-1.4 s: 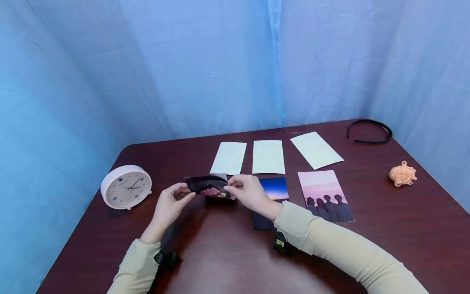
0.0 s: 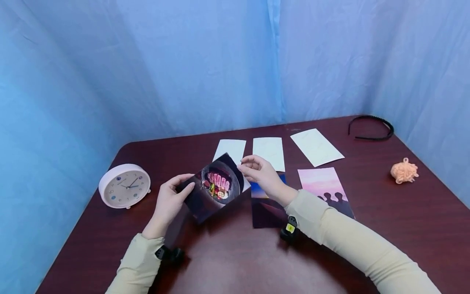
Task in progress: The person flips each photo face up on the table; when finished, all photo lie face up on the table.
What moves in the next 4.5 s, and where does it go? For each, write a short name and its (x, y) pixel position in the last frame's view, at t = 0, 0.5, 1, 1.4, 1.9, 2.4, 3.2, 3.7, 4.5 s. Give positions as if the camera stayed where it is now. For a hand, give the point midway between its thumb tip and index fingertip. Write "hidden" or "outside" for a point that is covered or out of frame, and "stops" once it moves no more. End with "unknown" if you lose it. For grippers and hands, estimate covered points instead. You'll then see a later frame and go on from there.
steak dish photo: (214, 188) (218, 208) (218, 211) (216, 208) (216, 191) (217, 168) (216, 172) (219, 182) (219, 192)
left hand: (200, 179) (210, 189) (213, 188) (208, 182) (185, 168) (191, 169) (204, 175) (207, 182) (207, 189)
right hand: (243, 164) (240, 179) (241, 193) (241, 194) (243, 184) (243, 174) (240, 181) (243, 177) (238, 187)

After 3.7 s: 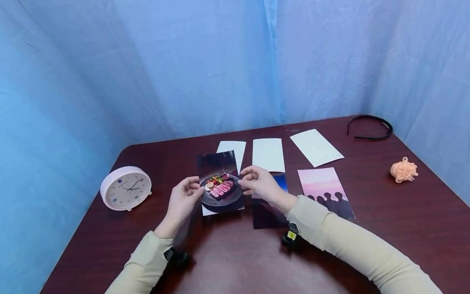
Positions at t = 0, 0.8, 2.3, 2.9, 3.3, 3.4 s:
steak dish photo: (220, 183) (219, 193) (220, 201) stops
left hand: (207, 183) (207, 190) (209, 199) (203, 178) (206, 165) (207, 162)
right hand: (243, 178) (238, 188) (242, 193) (243, 174) (242, 155) (242, 153)

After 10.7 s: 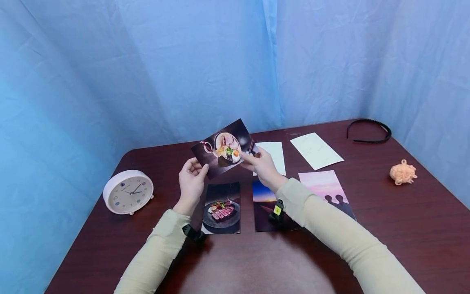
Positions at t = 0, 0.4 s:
ramen bowl photo: (224, 149) (222, 159)
right hand: (246, 151) (258, 146)

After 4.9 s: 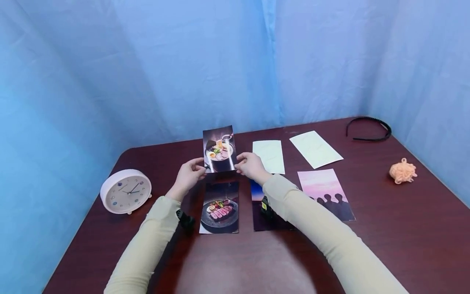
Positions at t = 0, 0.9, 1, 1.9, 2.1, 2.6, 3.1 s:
ramen bowl photo: (220, 149) (223, 159) stops
left hand: (208, 164) (212, 171) (212, 171) (211, 172) (210, 170) (218, 164) (237, 161)
right hand: (239, 163) (241, 168) (241, 169) (242, 168) (242, 167) (250, 165) (268, 159)

